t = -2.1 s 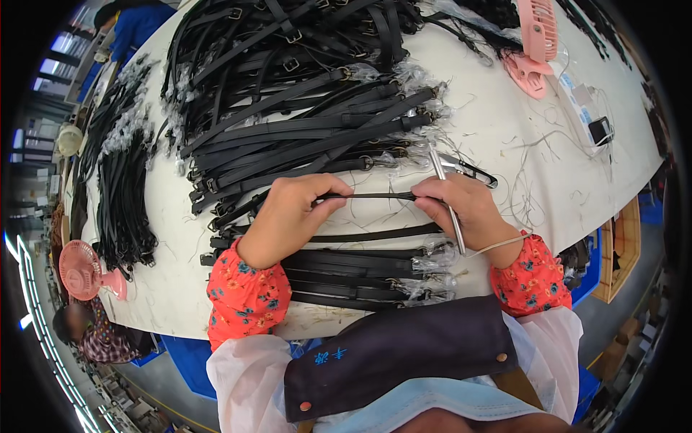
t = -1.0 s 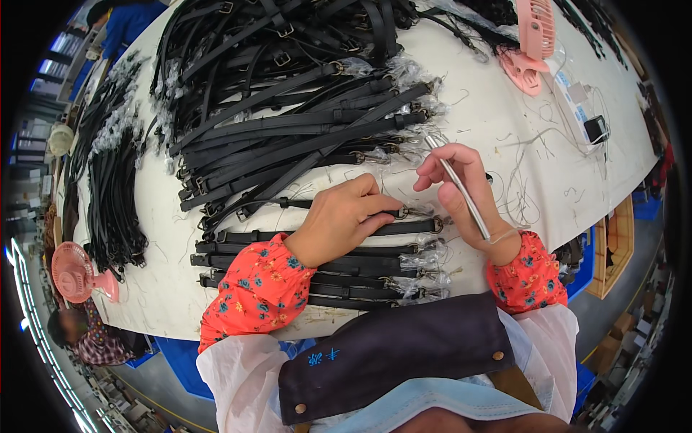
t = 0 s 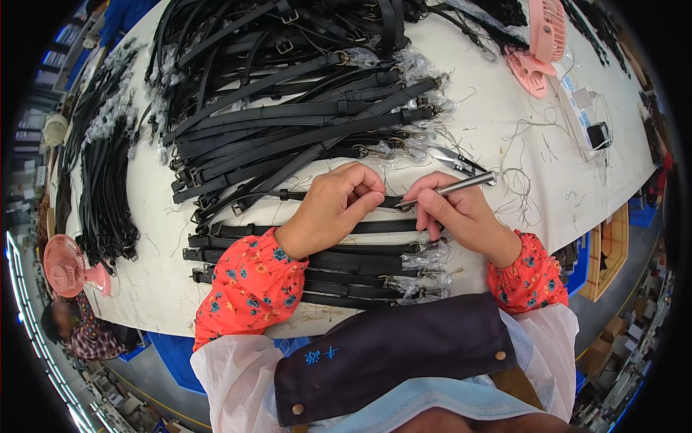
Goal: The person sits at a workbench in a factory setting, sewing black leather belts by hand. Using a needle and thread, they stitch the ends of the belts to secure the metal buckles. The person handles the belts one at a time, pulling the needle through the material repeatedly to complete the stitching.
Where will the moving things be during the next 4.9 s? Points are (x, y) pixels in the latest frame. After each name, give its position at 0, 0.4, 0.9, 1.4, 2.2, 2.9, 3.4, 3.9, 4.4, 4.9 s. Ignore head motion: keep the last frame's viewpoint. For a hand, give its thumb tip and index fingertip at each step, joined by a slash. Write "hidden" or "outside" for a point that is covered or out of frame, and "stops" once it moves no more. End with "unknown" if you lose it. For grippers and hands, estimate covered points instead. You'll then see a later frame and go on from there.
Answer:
silver corded pen tool: (451, 188) (450, 189) (449, 189) (453, 186) (452, 187) (478, 186) (449, 162) (428, 195) (435, 197) (476, 176)
black leather strap with buckle: (303, 196) (303, 195) (303, 196) (304, 196) (305, 195) (305, 218) (342, 204) hidden hidden hidden
black leather strap with buckle: hidden hidden hidden hidden hidden (306, 168) (325, 177) (319, 195) (298, 205) (297, 206)
left hand: (379, 197)/(376, 193) (379, 197)/(376, 193) (379, 197)/(376, 193) (379, 199)/(385, 185) (378, 200)/(379, 197) (371, 222)/(378, 207) (344, 180)/(359, 159) (327, 227)/(331, 171) (383, 211)/(392, 193) (381, 202)/(382, 197)

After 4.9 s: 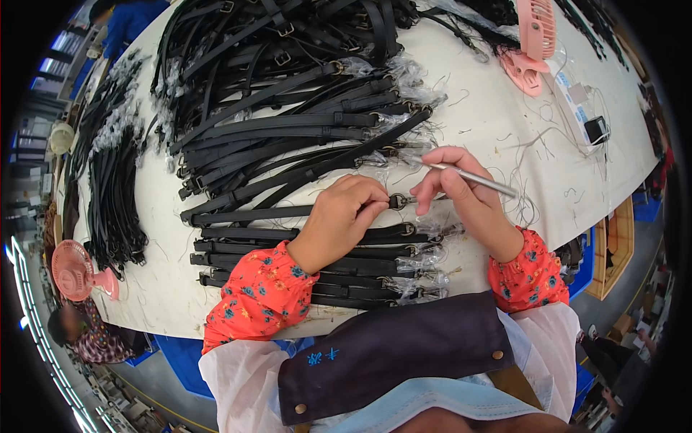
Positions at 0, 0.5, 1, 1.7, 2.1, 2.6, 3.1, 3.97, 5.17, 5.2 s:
silver corded pen tool: (469, 176) (444, 188) (441, 189) (444, 188) (444, 188) (459, 179) (463, 174) (446, 189) (423, 205) (423, 205)
right hand: (445, 171)/(423, 162) (417, 193)/(402, 201) (414, 195)/(402, 202) (417, 191)/(401, 197) (416, 193)/(400, 198) (435, 177)/(412, 177) (440, 169)/(415, 168) (417, 194)/(400, 198) (405, 210)/(398, 192) (403, 211)/(397, 194)

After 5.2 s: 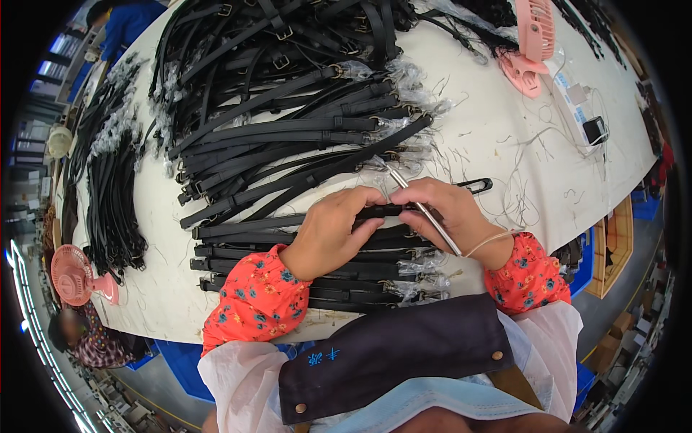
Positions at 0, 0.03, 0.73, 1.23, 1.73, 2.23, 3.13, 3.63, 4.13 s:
silver corded pen tool: (423, 209) (423, 209) (425, 205) (422, 213) (461, 191) (446, 193) (450, 195) (425, 223) (418, 225)
black leather strap with buckle: (297, 220) (297, 220) (294, 216) (298, 214) (295, 223) (295, 224) (291, 224) (280, 227) (280, 226)
left hand: (377, 224)/(380, 198) (379, 226)/(381, 199) (378, 218)/(379, 207) (373, 219)/(373, 212) (375, 212)/(372, 209) (374, 213)/(372, 209) (368, 199)/(361, 197) (362, 187)/(355, 185) (363, 186)/(355, 185)
right hand: (405, 214)/(398, 196) (403, 215)/(396, 199) (408, 208)/(400, 194) (404, 214)/(397, 200) (436, 193)/(414, 187) (419, 196)/(404, 206) (420, 197)/(405, 202) (397, 233)/(383, 221) (395, 235)/(380, 223)

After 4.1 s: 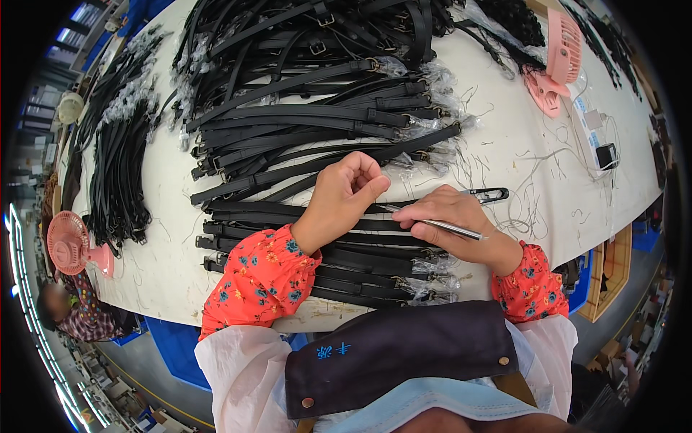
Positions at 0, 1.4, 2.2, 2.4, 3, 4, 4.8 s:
silver corded pen tool: (438, 224) (452, 206) (445, 205) (442, 207) (463, 160) (443, 204) (475, 189)
black leather strap with buckle: (299, 211) (321, 193) (319, 195) (322, 199) hidden hidden hidden
black leather strap with buckle: (346, 167) (346, 167) (346, 167) (346, 167) (334, 172) (331, 202) (315, 202)
left hand: (385, 181)/(377, 179) (368, 178)/(369, 175) (284, 127)/(285, 103) (378, 199)/(395, 178) (386, 241)/(398, 228) (376, 204)/(385, 186) (391, 202)/(389, 198)
right hand: (414, 232)/(400, 219) (431, 206)/(426, 194) (424, 212)/(421, 197) (422, 213)/(419, 198) (463, 162)/(450, 144) (429, 212)/(421, 202) (455, 192)/(432, 188)

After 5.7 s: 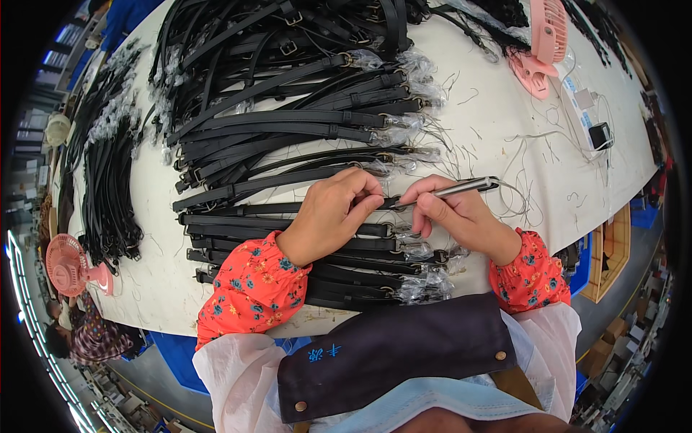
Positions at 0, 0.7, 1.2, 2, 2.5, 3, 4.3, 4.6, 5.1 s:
silver corded pen tool: (448, 190) (448, 192) (448, 191) (465, 181) (456, 185) (448, 189) (445, 193) (442, 200) (433, 209)
black leather strap with buckle: (293, 207) (291, 207) (292, 207) (294, 197) (295, 202) (294, 204) (293, 205) (290, 205) (277, 208)
left hand: (377, 199)/(375, 195) (372, 206)/(371, 201) (372, 214)/(371, 209) (369, 212)/(371, 203) (374, 211)/(378, 203) (372, 206)/(374, 200) (371, 202)/(373, 196) (364, 189)/(362, 188) (334, 150)/(334, 157)

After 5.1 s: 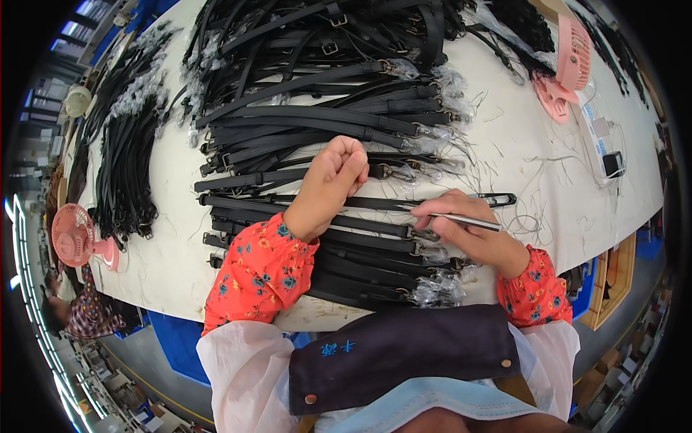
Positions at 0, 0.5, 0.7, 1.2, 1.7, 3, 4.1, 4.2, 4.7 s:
silver corded pen tool: (454, 218) (461, 222) (420, 232) (410, 226) (422, 226) (408, 217) stops
black leather strap with buckle: (308, 200) (308, 203) (302, 204) (298, 204) (303, 201) (293, 199) stops
left hand: (365, 152)/(364, 158) (360, 146)/(360, 151) (361, 144)/(361, 150) (362, 144)/(363, 151) (274, 109)/(275, 106) (101, 199)/(100, 200) (291, 189)/(291, 190) (281, 183)/(282, 185) (255, 179)/(256, 177)
right hand: (432, 226)/(417, 213) (431, 229)/(415, 213) (398, 240)/(381, 227) (389, 234)/(372, 219) (400, 233)/(383, 219) (411, 221)/(397, 217) stops

